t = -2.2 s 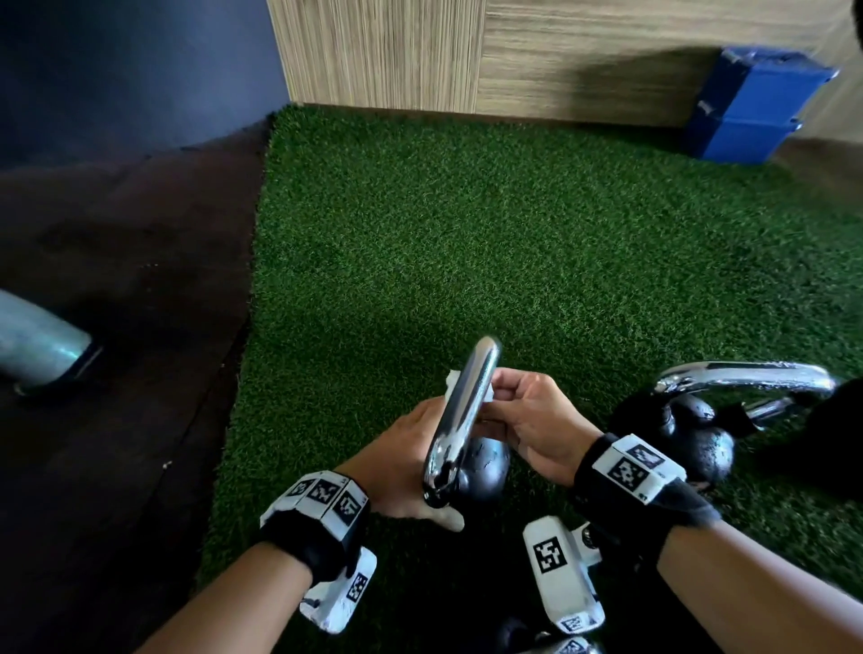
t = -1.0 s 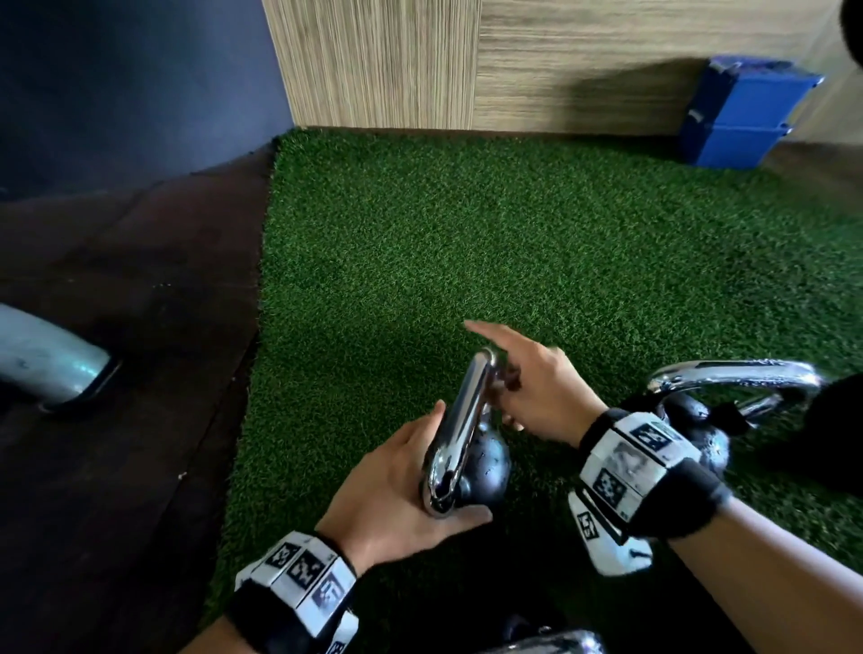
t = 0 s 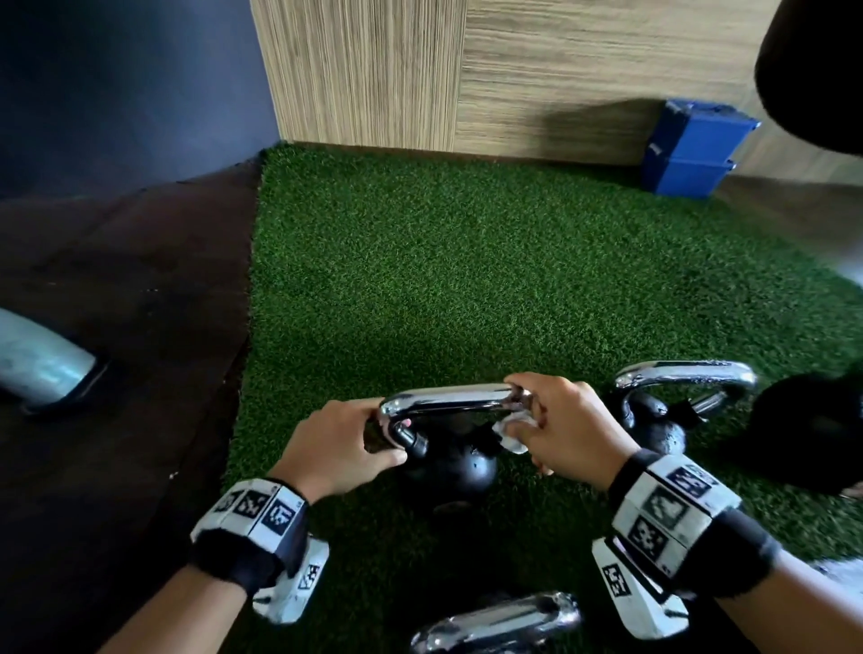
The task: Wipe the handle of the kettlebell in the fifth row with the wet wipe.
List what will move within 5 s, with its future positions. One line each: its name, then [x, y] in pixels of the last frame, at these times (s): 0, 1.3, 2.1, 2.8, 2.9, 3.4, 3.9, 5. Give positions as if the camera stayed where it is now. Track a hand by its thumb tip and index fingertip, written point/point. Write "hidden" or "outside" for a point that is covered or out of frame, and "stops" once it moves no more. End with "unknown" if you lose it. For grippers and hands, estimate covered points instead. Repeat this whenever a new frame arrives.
white wet wipe: [514, 430] outside [744, 364] [718, 371] [736, 367] [738, 397] [743, 381] [719, 373]
small black kettlebell with chrome handle and red label: [665, 411] [665, 411] [669, 430] [668, 428] [666, 427] [659, 425] stops
left hand: [405, 459]/[405, 420] [626, 448]/[563, 408] [667, 450]/[623, 406] [670, 449]/[623, 401] [669, 448]/[621, 400] [663, 448]/[614, 401] [571, 382]/[581, 368] [733, 358]/[727, 341]
right hand: [503, 425]/[497, 382] outside/[858, 346] [755, 355]/[725, 339] [739, 360]/[714, 354] [760, 358]/[740, 355] [748, 389]/[749, 404] [744, 387]/[748, 395] [716, 429]/[701, 396]

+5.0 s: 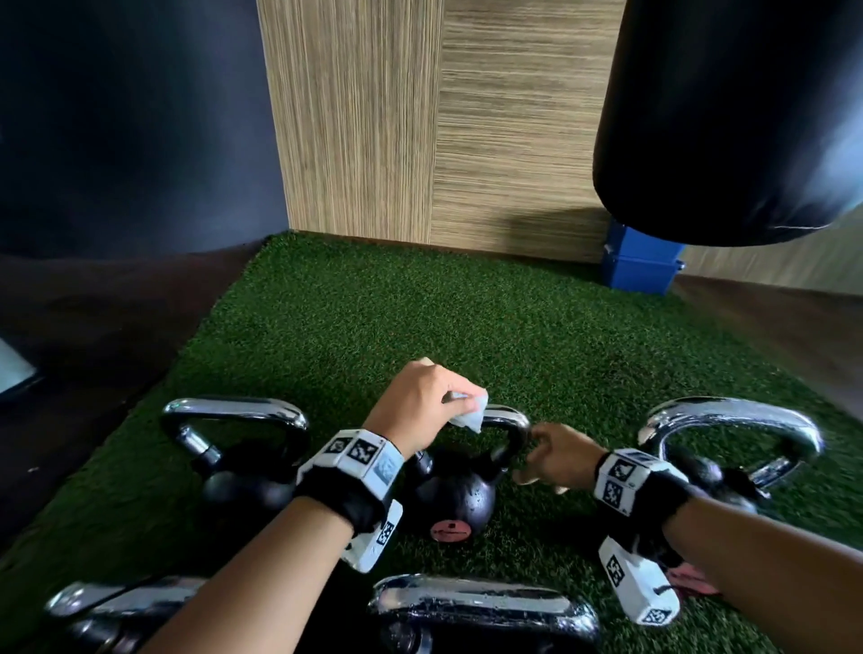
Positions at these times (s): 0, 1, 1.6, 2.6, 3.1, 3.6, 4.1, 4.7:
white wet wipe: [471, 410] [387, 433] [405, 446] [452, 410] [454, 401] [461, 397] [457, 452] [441, 500]
left hand: [479, 396]/[483, 382] [386, 424]/[392, 414] [415, 452]/[416, 445] [454, 417]/[451, 414] [454, 395]/[455, 385] [462, 403]/[457, 389] [454, 459]/[448, 445] [448, 502]/[448, 484]
right hand: [513, 483]/[514, 451] [483, 476]/[499, 476] [485, 480]/[490, 457] [468, 470]/[477, 460] [473, 475]/[471, 469] [473, 476]/[469, 470] [476, 475]/[478, 477] [471, 471]/[476, 472]

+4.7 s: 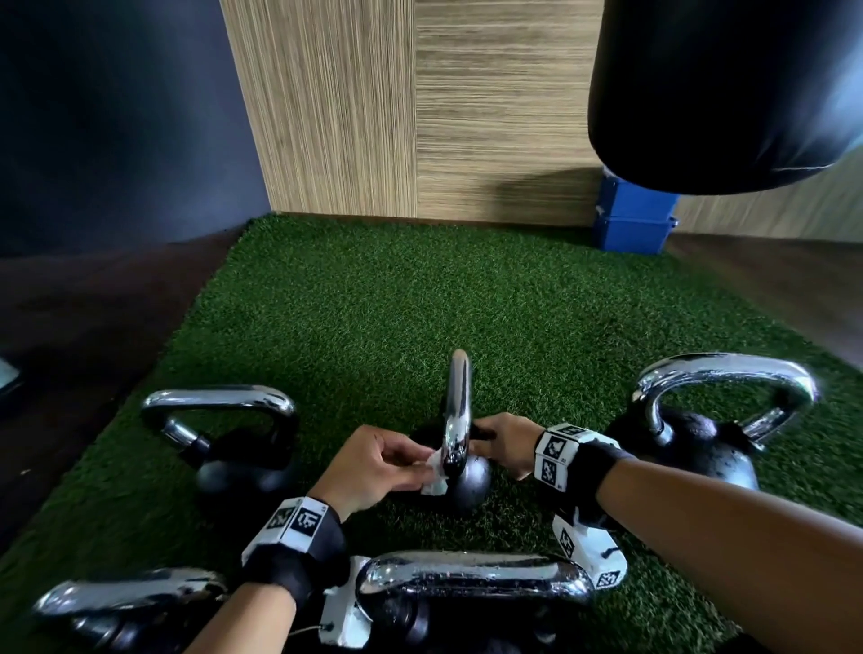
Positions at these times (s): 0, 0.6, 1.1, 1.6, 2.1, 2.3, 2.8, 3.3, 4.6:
white wet wipe: [434, 475] [414, 348] [463, 352] [477, 391] [478, 365] [477, 358] [458, 353] [422, 388] [442, 436]
small black kettlebell with chrome handle and red label: [456, 445] [451, 443] [451, 443] [456, 437] [455, 433] [455, 429] [450, 425] [444, 424] [446, 433]
left hand: [440, 476]/[440, 458] [406, 349]/[407, 352] [426, 381]/[417, 364] [479, 480]/[458, 415] [476, 482]/[456, 419] [478, 475]/[462, 402] [480, 460]/[453, 403] [469, 448]/[462, 420] [458, 482]/[449, 430]
right hand: [465, 444]/[471, 444] [418, 369]/[416, 332] [460, 364]/[465, 344] [478, 400]/[481, 392] [473, 373]/[472, 373] [472, 364]/[471, 366] [477, 358]/[456, 346] [433, 397]/[422, 383] [447, 443]/[438, 435]

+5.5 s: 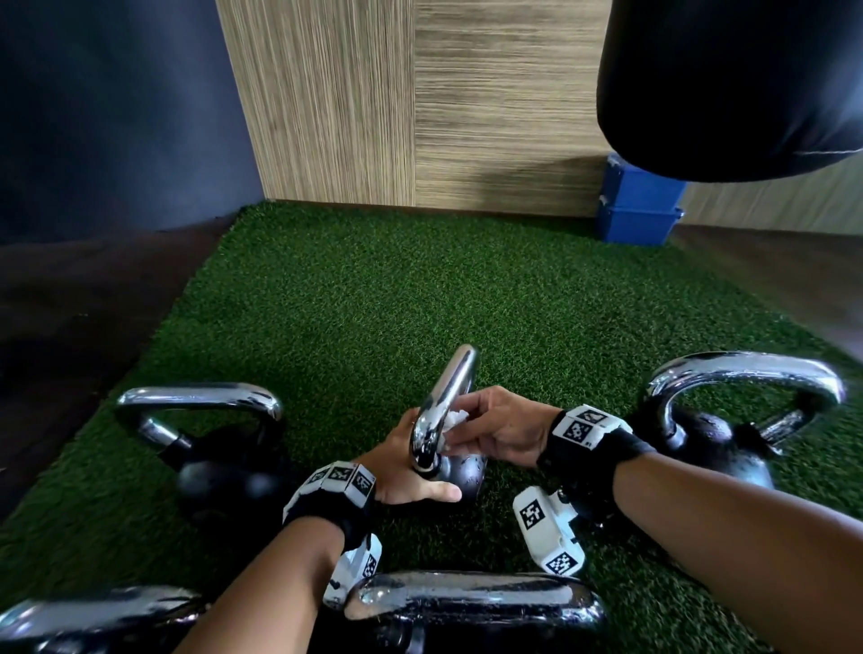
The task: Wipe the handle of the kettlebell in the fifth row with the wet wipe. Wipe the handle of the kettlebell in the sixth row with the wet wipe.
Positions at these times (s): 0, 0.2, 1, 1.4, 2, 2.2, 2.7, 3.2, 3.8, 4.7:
white wet wipe: [453, 425] [459, 402] [477, 369] [475, 371] [493, 378] [499, 380] [518, 387] [561, 459] [564, 580] [467, 612]
larger black kettlebell with chrome handle and red label: [475, 620] [475, 620] [475, 620] [475, 620] [475, 620] [475, 620] [475, 620] [475, 620] [467, 653] outside
left hand: [460, 494]/[456, 414] [459, 495]/[450, 423] [461, 499]/[438, 411] [466, 497]/[444, 409] [456, 440]/[443, 413] [425, 426]/[420, 397] [386, 413]/[437, 344] [355, 588]/[386, 524] outside/[405, 624] outside/[414, 633]
right hand: [448, 442]/[424, 423] [444, 417]/[433, 404] [464, 370]/[484, 370] [477, 370]/[483, 376] [473, 377]/[448, 339] [472, 382]/[475, 370] [510, 382]/[520, 369] [558, 494]/[532, 433] [559, 613]/[506, 537] [457, 612]/[449, 595]

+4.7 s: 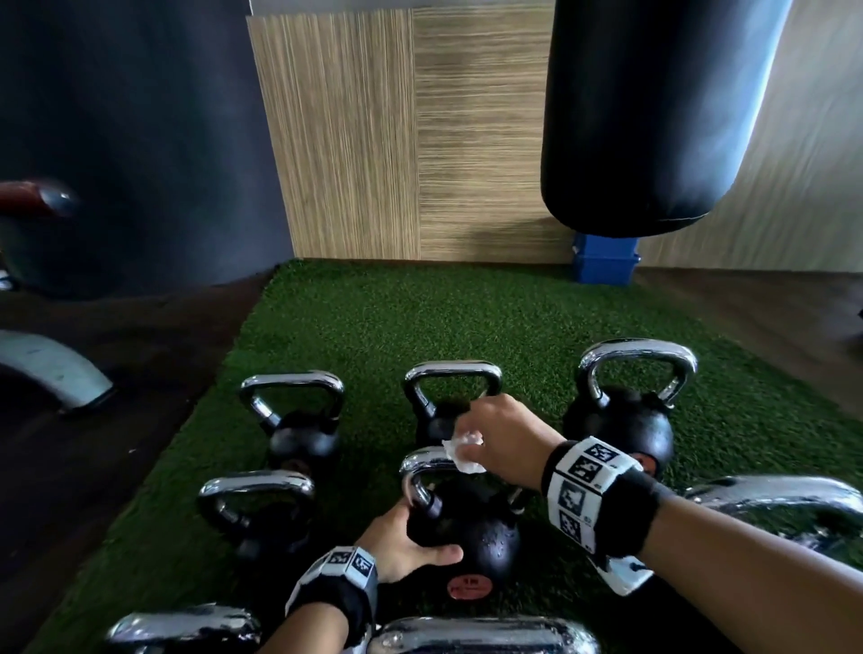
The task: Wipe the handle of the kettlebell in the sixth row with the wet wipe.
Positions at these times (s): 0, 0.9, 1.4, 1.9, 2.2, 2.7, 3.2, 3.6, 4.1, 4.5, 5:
white wet wipe: [464, 452] [518, 455] [549, 475] [535, 508] [512, 407] [455, 410] [480, 465] [451, 462] [408, 464] [399, 488] [409, 514]
left hand: [462, 553]/[436, 513] [476, 550]/[431, 490] [475, 546]/[425, 488] [402, 534]/[410, 513] [422, 377]/[429, 372] [455, 393]/[464, 393] [492, 457]/[494, 436] [450, 453]/[454, 436] [405, 459]/[407, 447] [398, 486]/[402, 474] [416, 511]/[414, 500]
right hand: [458, 450]/[455, 446] [522, 442]/[509, 436] [549, 486]/[538, 468] [545, 525]/[540, 513] [518, 425]/[518, 404] [462, 405]/[487, 375] [516, 544]/[517, 517] [494, 530]/[506, 503] [493, 528]/[503, 485] [509, 533]/[504, 500] [508, 530]/[506, 505]

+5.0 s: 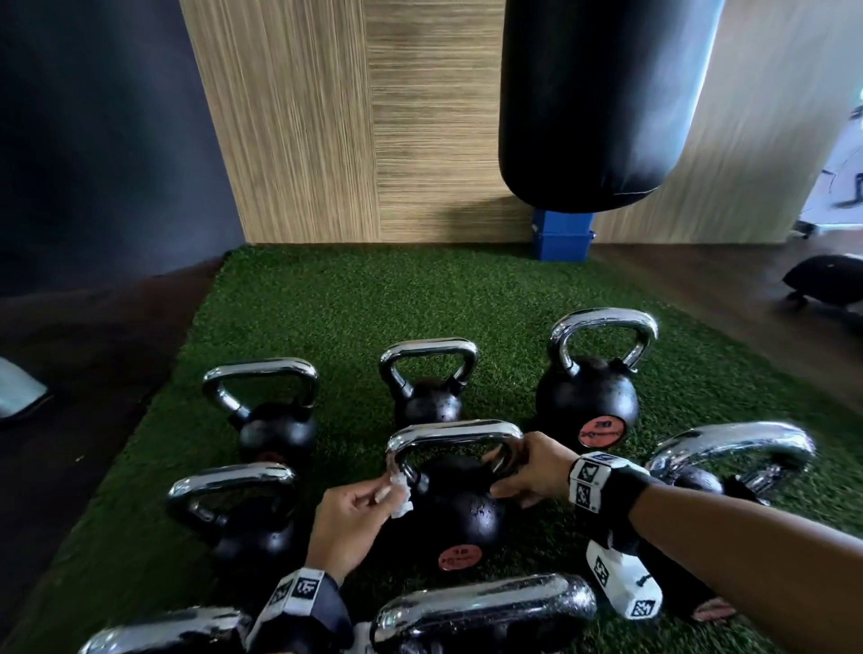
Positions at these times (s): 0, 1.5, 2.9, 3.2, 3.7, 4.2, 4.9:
white wet wipe: [396, 494] [439, 407] [449, 509] [445, 516] [424, 394] [466, 390] [476, 423]
left hand: [404, 490]/[400, 479] [449, 408]/[442, 407] [445, 518]/[441, 505] [447, 513]/[452, 507] [427, 398]/[423, 385] [437, 493]/[439, 424] [476, 533]/[478, 469]
right hand: [495, 498]/[492, 475] [462, 487]/[461, 476] [464, 491]/[466, 485] [464, 491]/[468, 484] [455, 381]/[452, 390] [470, 397]/[467, 392] [463, 439]/[473, 427]

